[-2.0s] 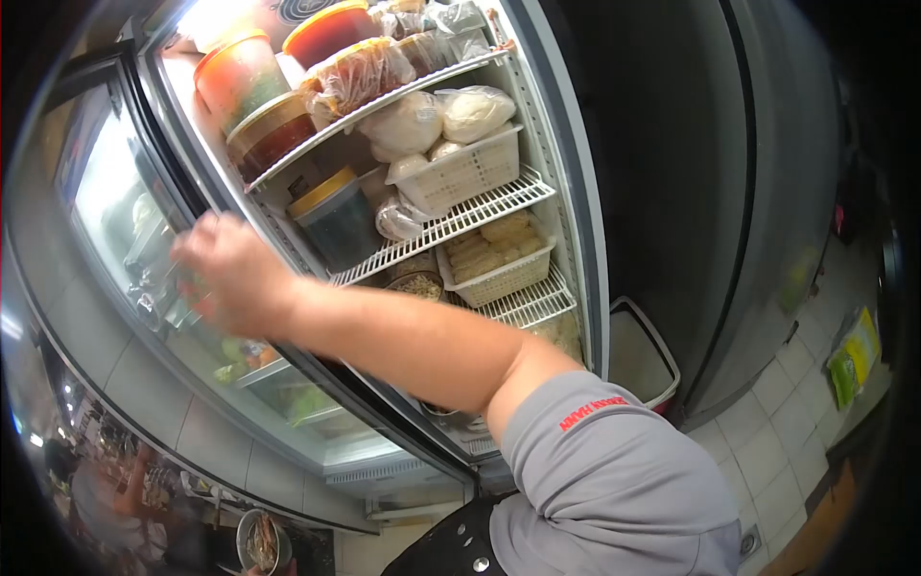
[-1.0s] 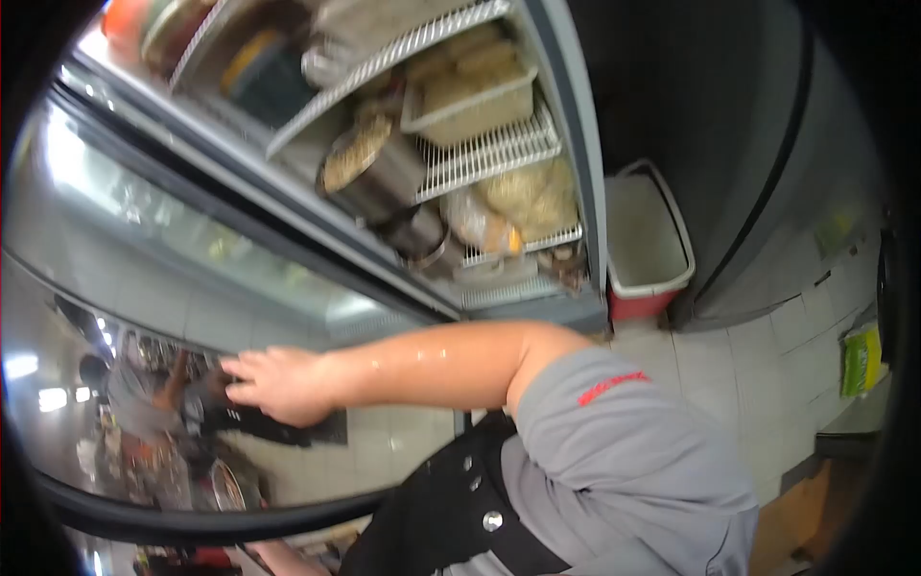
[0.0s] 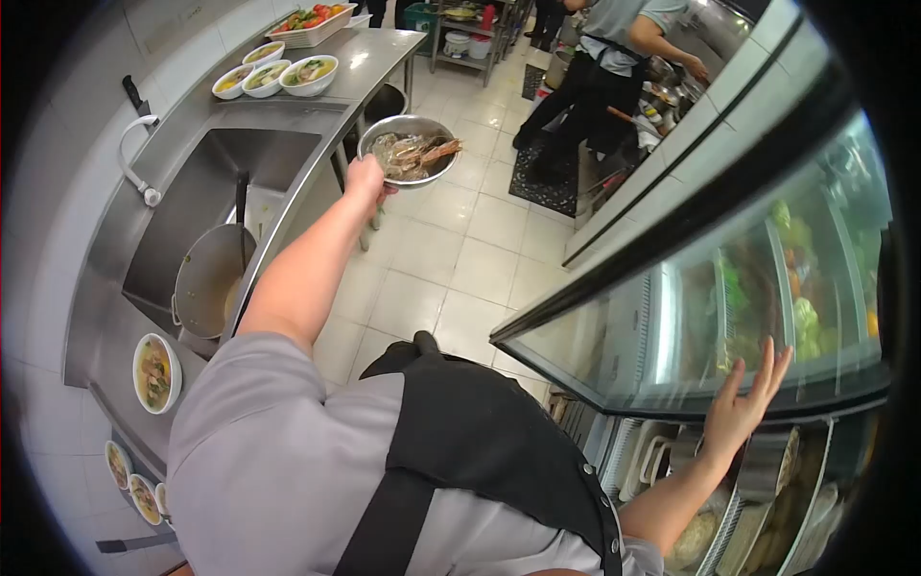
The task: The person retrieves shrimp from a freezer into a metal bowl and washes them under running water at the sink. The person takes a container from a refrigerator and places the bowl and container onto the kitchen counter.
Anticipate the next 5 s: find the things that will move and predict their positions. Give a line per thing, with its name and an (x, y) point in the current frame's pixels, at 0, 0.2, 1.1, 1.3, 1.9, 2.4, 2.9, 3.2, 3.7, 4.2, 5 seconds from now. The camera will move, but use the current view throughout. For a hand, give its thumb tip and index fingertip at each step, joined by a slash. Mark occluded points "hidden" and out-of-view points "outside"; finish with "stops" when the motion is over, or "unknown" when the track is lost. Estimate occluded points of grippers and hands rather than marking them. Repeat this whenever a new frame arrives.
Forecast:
glass refrigerator door: (705, 317) (684, 318) (694, 295) (684, 289) (711, 266) (709, 292) (736, 359) (711, 469) stops
metal bowl of shrimp: (407, 151) (397, 122) (337, 51) (348, 51) hidden hidden hidden hidden hidden hidden hidden
left hand: (373, 158)/(386, 160) (367, 121)/(377, 124) (375, 54)/(382, 59) (379, 63)/(389, 71) (555, 310)/(557, 308) (588, 336)/(587, 328) (597, 441)/(599, 434) (611, 510)/(618, 501) (641, 535)/(641, 523) (638, 521)/(640, 513) (615, 507)/(621, 503)
right hand: (747, 363)/(773, 336) (732, 333)/(755, 310) (704, 266)/(733, 262) (652, 292)/(677, 285) (540, 492)/(550, 491) (490, 555)/(490, 553) (483, 554)/(482, 551) (495, 497)/(496, 491) (475, 483)/(478, 476) (477, 480)/(479, 474) (485, 485)/(485, 478)

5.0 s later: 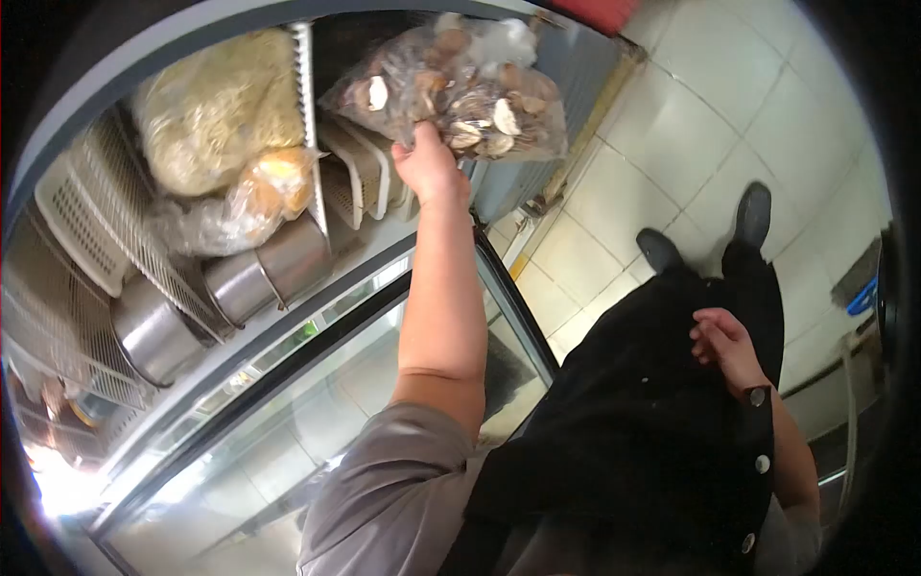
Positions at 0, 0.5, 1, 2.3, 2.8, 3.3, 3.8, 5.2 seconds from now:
glass refrigerator door: (273, 468) (273, 468) (273, 468) (273, 468) (273, 468) (273, 468) (273, 468) (341, 524)
clear plastic bag of mushrooms: (453, 94) (434, 91) (405, 74) (386, 82) (386, 82) (386, 82) (386, 82) hidden
green container with yellow lid: hidden hidden hidden (98, 456) (93, 413) (89, 446) (127, 508) (291, 566)
left hand: (427, 123)/(418, 121) (363, 115)/(364, 112) (386, 97)/(364, 101) (114, 460)/(118, 457) (80, 418)/(94, 412) (80, 449)/(98, 445) (113, 524)/(134, 512) outside
right hand: (703, 318)/(696, 314) (467, 108)/(509, 81) (400, 27)/(435, 13) (526, 174)/(538, 129) (222, 330)/(239, 284) (110, 402)/(131, 387) (94, 467)/(132, 475) outside/(329, 563)

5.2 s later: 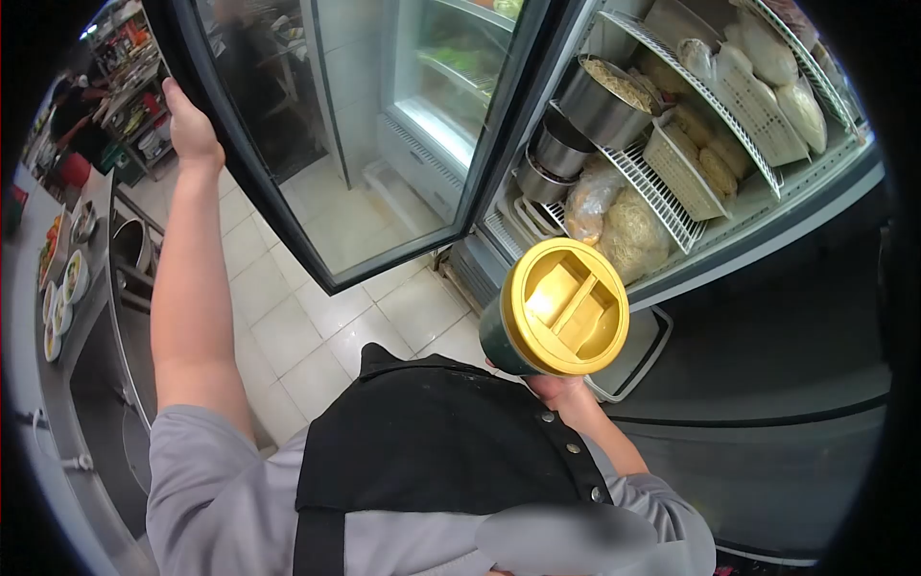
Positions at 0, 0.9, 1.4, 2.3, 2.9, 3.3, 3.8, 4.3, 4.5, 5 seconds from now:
glass refrigerator door: (360, 101) (637, 186) (554, 179) hidden hidden hidden hidden hidden hidden hidden
metal bowl of shrimp: (83, 222) (83, 222) (83, 222) (83, 222) (81, 222) (78, 201) (80, 167) (74, 159) (72, 157) (74, 147)
green container with yellow lid: (554, 312) (601, 430) (481, 292) (179, 102) (123, 112) (110, 117) (96, 113) stops
left hand: (168, 85)/(200, 63) (638, 382)/(660, 317) (229, 280)/(220, 269) (97, 206)/(98, 221) (83, 231)/(90, 234) (80, 206)/(85, 211) (80, 173)/(84, 176) (72, 167)/(76, 167) (70, 165)/(73, 165) (70, 155)/(73, 155)
right hand: (571, 314)/(532, 304) (573, 473)/(576, 452) (478, 332)/(458, 316) (191, 85)/(178, 109) (128, 103)/(122, 119) (117, 105)/(110, 119) (102, 104)/(96, 118) (94, 104)/(90, 115) stops

